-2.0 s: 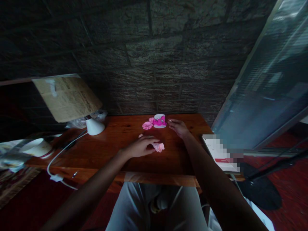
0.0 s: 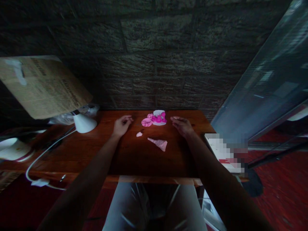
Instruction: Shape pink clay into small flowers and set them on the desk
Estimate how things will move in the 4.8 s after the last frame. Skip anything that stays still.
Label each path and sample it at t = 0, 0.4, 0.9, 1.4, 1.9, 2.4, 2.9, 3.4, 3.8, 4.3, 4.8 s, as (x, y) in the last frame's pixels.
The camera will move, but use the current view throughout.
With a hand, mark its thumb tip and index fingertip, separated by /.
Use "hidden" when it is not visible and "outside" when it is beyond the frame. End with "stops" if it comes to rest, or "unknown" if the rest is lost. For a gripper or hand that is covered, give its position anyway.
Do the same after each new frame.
small light pink clay petal: hidden hidden hidden hidden (159, 123) (152, 127) (151, 126) (151, 125) (149, 124) (149, 126) (150, 127)
left hand: (132, 120)/(132, 118) (131, 118)/(131, 117) (131, 118)/(133, 116) (130, 118)/(132, 116) (145, 121)/(144, 116) (157, 131)/(157, 122) (152, 125)/(155, 120) (154, 128)/(156, 124) (152, 125)/(153, 127) (151, 123)/(150, 130) (152, 124)/(148, 132)
right hand: (170, 119)/(172, 118) (169, 117)/(171, 116) (169, 118)/(172, 117) (169, 117)/(170, 114) (157, 123)/(158, 120) (150, 127)/(150, 122) (151, 128)/(152, 123) (153, 126)/(153, 122) (151, 125)/(150, 123) (151, 127)/(150, 125) (151, 127)/(150, 126)

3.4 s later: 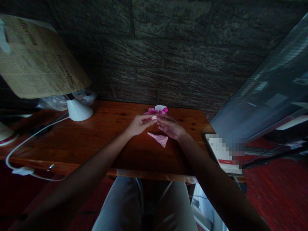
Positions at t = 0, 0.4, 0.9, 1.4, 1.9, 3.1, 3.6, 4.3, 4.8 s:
left hand: (156, 121)/(158, 118) (155, 118)/(155, 121) (154, 116)/(152, 124) (155, 117)/(149, 126) (156, 117)/(152, 125) (157, 120)/(154, 124) (155, 120)/(151, 126) (157, 118)/(154, 125) (157, 119)/(151, 126)
right hand: (157, 119)/(156, 115) (154, 118)/(153, 117) (154, 120)/(153, 118) (154, 121)/(152, 120) (153, 121)/(151, 121) (156, 117)/(153, 118) stops

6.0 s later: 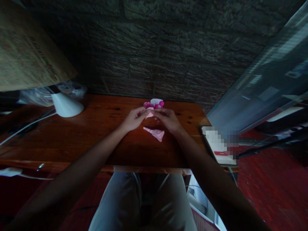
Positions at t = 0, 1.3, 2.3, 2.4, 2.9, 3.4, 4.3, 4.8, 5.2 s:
left hand: (151, 111)/(145, 118) (150, 110)/(146, 115) (151, 115)/(146, 122) (151, 114)/(148, 120) (150, 112)/(148, 117) (151, 111)/(147, 117) (154, 116)/(152, 121) stops

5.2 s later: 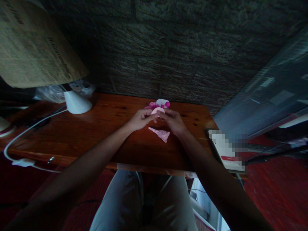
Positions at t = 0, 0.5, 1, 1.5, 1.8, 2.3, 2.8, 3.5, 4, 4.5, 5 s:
light pink cone-shaped clay rose: (162, 134) (162, 134) (163, 129) (150, 109) (152, 107) (156, 108) (155, 107) (155, 107) (153, 106) stops
small light pink clay petal: (158, 112) (160, 112) (165, 108) (167, 107) (165, 107) (162, 108) (161, 108) (162, 109) (162, 109) (164, 112) (163, 107)
left hand: (160, 116)/(157, 122) (160, 118)/(159, 120) (160, 135)/(163, 128) (157, 118)/(157, 109) (155, 112)/(158, 106) (158, 117)/(158, 108) (158, 114)/(157, 107) (157, 114)/(158, 106) (157, 112)/(158, 105) (156, 112)/(156, 106) (156, 114)/(155, 106)
right hand: (157, 112)/(155, 114) (159, 110)/(157, 112) (166, 107)/(165, 106) (167, 107)/(167, 105) (164, 108)/(165, 104) (160, 111)/(162, 107) (161, 109)/(163, 106) (160, 111)/(159, 109) (160, 110)/(159, 109) (161, 109)/(160, 111) (162, 108)/(164, 107)

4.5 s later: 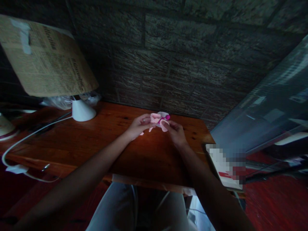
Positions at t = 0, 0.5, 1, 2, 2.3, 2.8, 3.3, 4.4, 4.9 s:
small light pink clay petal: (164, 125) (164, 121) (164, 121) (164, 120) (164, 120) (161, 121) (158, 119) hidden hidden
left hand: (157, 125)/(157, 118) (157, 126)/(156, 119) (159, 128)/(154, 123) (158, 127)/(156, 121) (158, 127)/(156, 120) (158, 125)/(155, 119) (158, 123)/(154, 120) (159, 124)/(154, 120) (157, 123)/(153, 113)
right hand: (162, 122)/(161, 124) (163, 121)/(165, 120) (161, 122)/(163, 121) (162, 121)/(163, 120) (162, 122)/(163, 120) (160, 123)/(161, 120) (159, 123)/(158, 121) (161, 122)/(160, 122) (155, 125)/(155, 117)

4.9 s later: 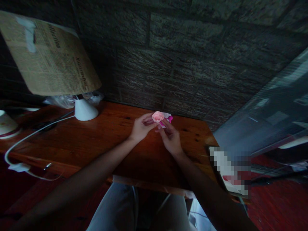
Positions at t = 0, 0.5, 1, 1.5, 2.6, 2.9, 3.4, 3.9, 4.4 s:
light pink cone-shaped clay rose: (158, 117) (157, 116) (161, 118) (162, 118) (157, 121) (156, 121) (155, 121) (154, 130) (154, 131)
left hand: (160, 124)/(156, 114) (160, 123)/(154, 114) (161, 126)/(157, 114) (160, 124)/(160, 115) (155, 120)/(156, 118) (156, 118)/(156, 117) (156, 121)/(156, 116) (155, 128)/(156, 126) (155, 129)/(156, 128)
right hand: (158, 127)/(158, 118) (156, 128)/(158, 116) (159, 125)/(160, 117) (162, 124)/(162, 118) (159, 126)/(158, 120) (159, 127)/(157, 119) (159, 127)/(157, 119) (158, 131)/(155, 126) (159, 132)/(155, 128)

